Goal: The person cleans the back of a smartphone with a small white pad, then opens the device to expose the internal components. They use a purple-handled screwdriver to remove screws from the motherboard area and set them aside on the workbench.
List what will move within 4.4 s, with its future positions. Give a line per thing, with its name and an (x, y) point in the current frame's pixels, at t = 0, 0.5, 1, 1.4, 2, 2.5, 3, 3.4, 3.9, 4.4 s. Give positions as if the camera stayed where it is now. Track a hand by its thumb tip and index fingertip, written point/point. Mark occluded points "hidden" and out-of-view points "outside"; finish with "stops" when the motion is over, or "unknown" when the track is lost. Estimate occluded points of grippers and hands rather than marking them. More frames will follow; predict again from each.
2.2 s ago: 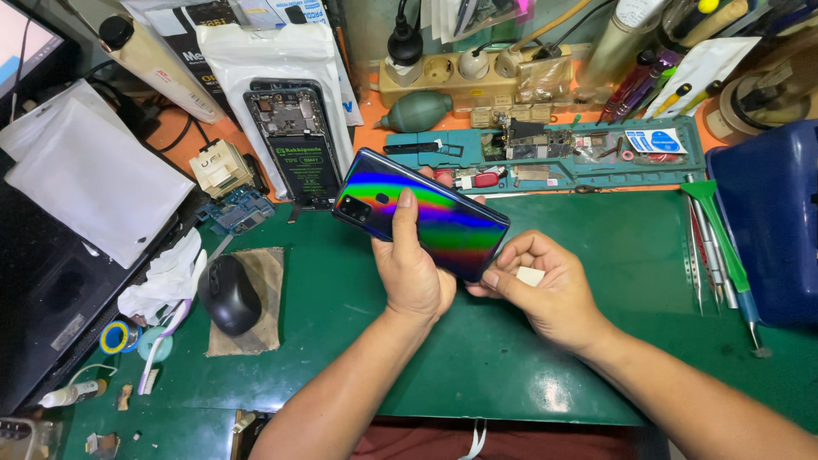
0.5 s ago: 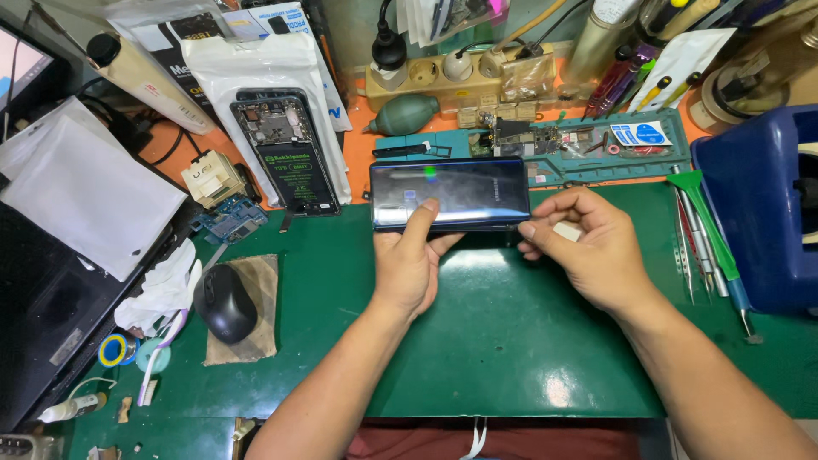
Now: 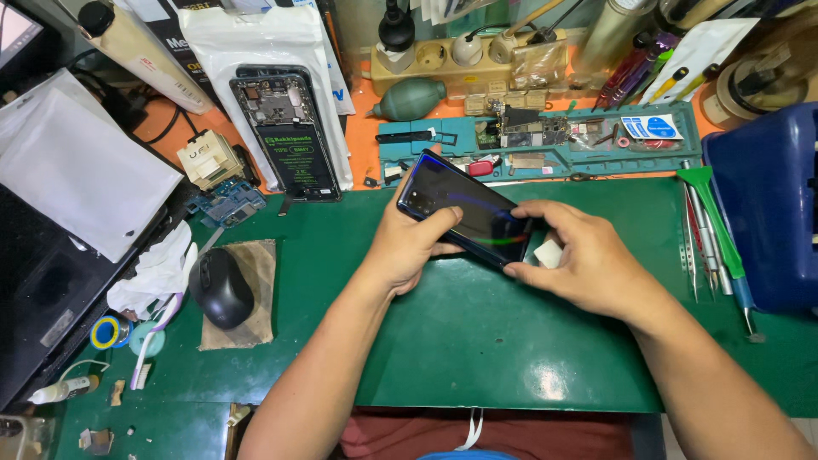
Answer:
smartphone body: (463, 217) (465, 226) (454, 256) (455, 253) (453, 261) (440, 262) (417, 218) (402, 199) (416, 181) (408, 167)
glossy blue phone back cover: (465, 208) (467, 217) (468, 227) (476, 200) (492, 183) (501, 203) (494, 216) (489, 218) (472, 242) (466, 240)
clear pry pick with white pad: (548, 253) (537, 245) (536, 239) (535, 233) (551, 229) (562, 252) (568, 255) (583, 250) (602, 244) (620, 237)
left hand: (468, 208)/(449, 171) (449, 250)/(445, 168) (411, 277)/(412, 202) (422, 281)/(410, 220) (415, 258)/(409, 230) (405, 245)/(409, 222) (373, 183)/(373, 176) (355, 167)/(353, 165) (366, 154)/(363, 147) (359, 145)/(356, 142)
right hand: (516, 271)/(515, 214) (515, 274)/(517, 220) (528, 245)/(508, 219) (535, 203)/(520, 221) (552, 190)/(541, 211) (541, 211)/(560, 217) (550, 215)/(552, 214) (583, 215)/(585, 193) (518, 272)/(518, 208) (455, 328)/(472, 324)

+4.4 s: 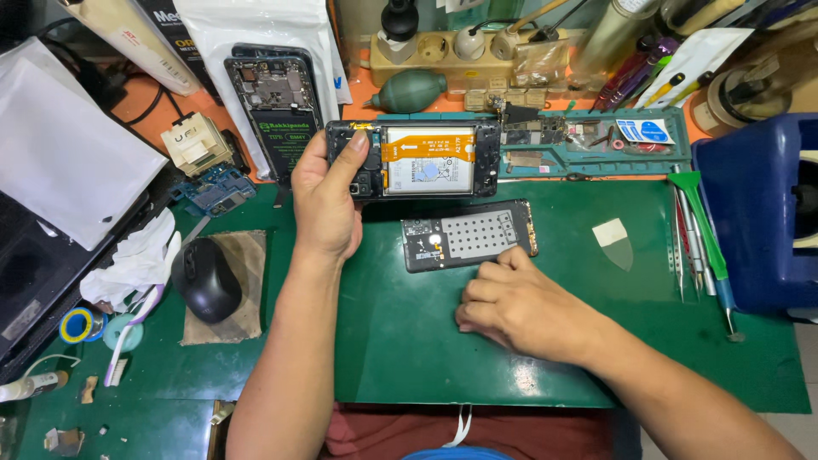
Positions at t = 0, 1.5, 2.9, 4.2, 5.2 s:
smartphone body: (413, 160) (432, 194) (474, 320) (487, 283) (478, 278)
glossy blue phone back cover: (468, 236) (462, 245) (490, 208) stops
purple-handled screwdriver: (640, 73) (640, 73) (640, 73) (640, 73) (601, 221)
left hand: (363, 134)/(360, 131) (377, 171)/(381, 152) (527, 334)/(527, 273) (549, 283)/(522, 263) (536, 326)/(534, 255)
right hand: (455, 325)/(472, 320) (489, 262)/(490, 258) (526, 224)/(530, 220) (601, 175)/(647, 100) (592, 215)/(594, 191)

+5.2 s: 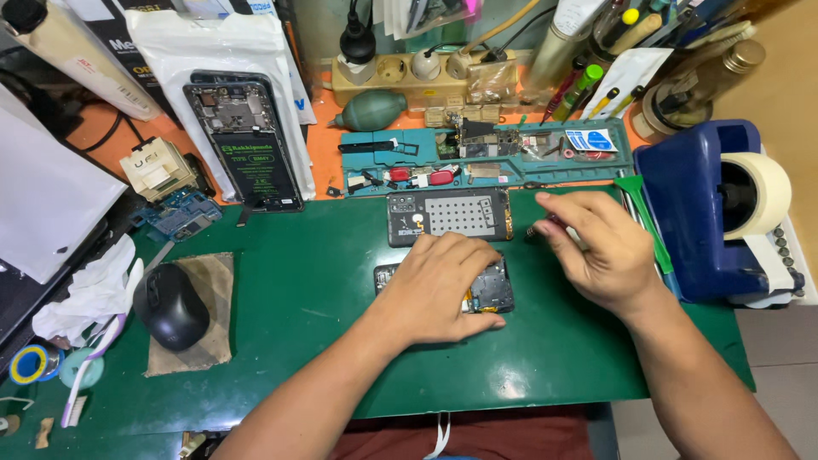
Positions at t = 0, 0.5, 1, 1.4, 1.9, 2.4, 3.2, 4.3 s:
purple-handled screwdriver: (552, 225) (526, 235) stops
right hand: (543, 220)/(541, 198) (519, 241)/(527, 206) (520, 242)/(526, 210) (520, 247)/(512, 209) (528, 244)/(529, 185) (522, 246)/(523, 206) (522, 250)/(519, 210) (524, 248)/(526, 201)

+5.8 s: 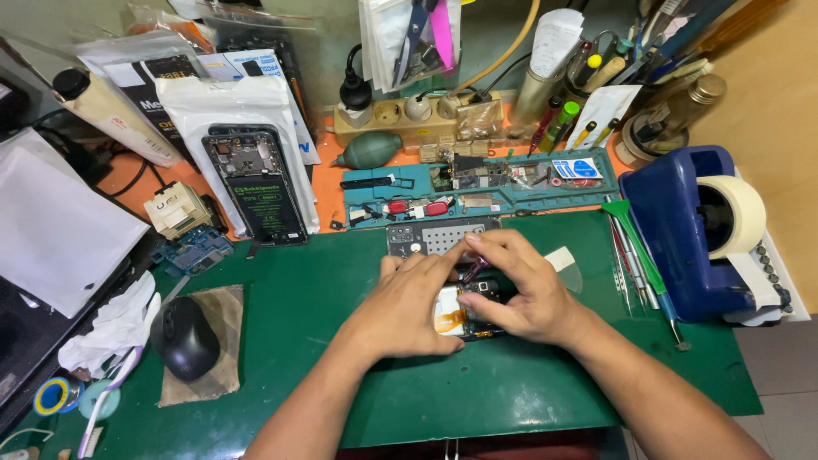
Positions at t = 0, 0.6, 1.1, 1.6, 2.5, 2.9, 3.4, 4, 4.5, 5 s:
purple-handled screwdriver: (474, 268) (476, 270) (477, 263) (476, 269) (475, 291) (473, 291) (473, 289) (478, 287) (480, 285) (472, 291)
left hand: (457, 351)/(463, 246) (475, 330)/(461, 283) (483, 328)/(462, 282) (479, 333)/(459, 285) (471, 327)/(465, 286) (478, 328)/(466, 291) (474, 328)/(468, 288) (473, 329)/(470, 286) (471, 356)/(466, 291) (467, 352)/(464, 292)
right hand: (464, 293)/(468, 237) (464, 286)/(465, 239) (472, 274)/(470, 231) (470, 281)/(467, 239) (459, 303)/(462, 263) (463, 314)/(459, 264) (462, 314)/(460, 258) (471, 301)/(468, 254) (475, 298)/(471, 252) (484, 298)/(473, 263)

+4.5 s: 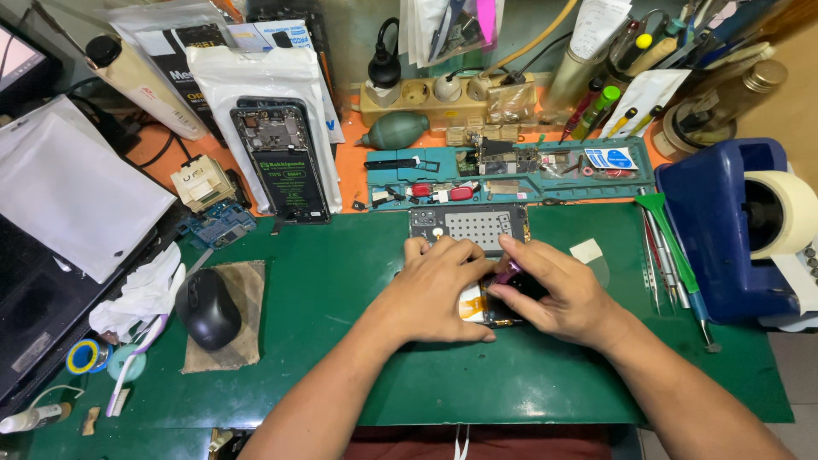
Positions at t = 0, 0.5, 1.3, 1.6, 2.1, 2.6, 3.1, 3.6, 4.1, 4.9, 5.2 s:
purple-handled screwdriver: (506, 272) (497, 279) (504, 295) (502, 298) (501, 299) (509, 296) (507, 296) (524, 293) (538, 286) (541, 298) (550, 304)
left hand: (491, 344)/(489, 279) (487, 340)/(486, 280) (497, 342)/(494, 273) (495, 342)/(495, 274) (495, 342)/(496, 273) (495, 341)/(495, 273) (496, 340)/(496, 274) (490, 336)/(496, 271) (523, 325)/(517, 270) (517, 328)/(519, 266) (515, 329)/(520, 265)
right hand: (500, 286)/(499, 239) (509, 286)/(501, 250) (500, 310)/(496, 271) (496, 313)/(490, 276) (497, 314)/(487, 280) (512, 308)/(501, 290) (506, 311)/(495, 277) (523, 305)/(511, 276) (538, 302)/(525, 275) (538, 301)/(518, 280) (546, 308)/(524, 289)

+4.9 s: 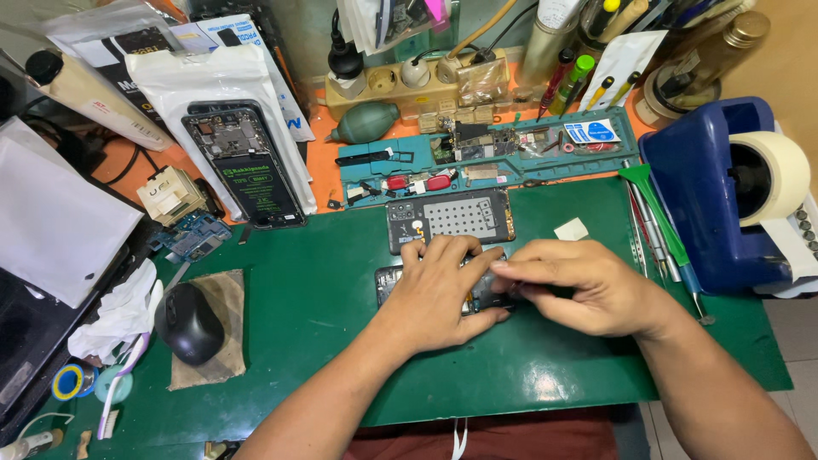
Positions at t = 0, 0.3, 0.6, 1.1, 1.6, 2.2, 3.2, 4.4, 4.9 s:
purple-handled screwdriver: (515, 289) (524, 295) (530, 291) (518, 284) (514, 277) (528, 238) (507, 261) (512, 255) (506, 270)
left hand: (500, 318)/(499, 254) (499, 319)/(499, 253) (502, 318)/(497, 254) (502, 324)/(496, 260) (500, 325)/(490, 262) (502, 320)/(492, 234) (501, 322)/(503, 263) (474, 342)/(470, 272) (412, 343)/(402, 266)
right hand: (514, 292)/(490, 273) (522, 298)/(496, 282) (528, 302)/(504, 274) (513, 303)/(495, 260) (513, 308)/(487, 242) (524, 255)/(519, 196) (501, 286)/(500, 240) (505, 265)/(497, 232) (504, 268)/(478, 241)

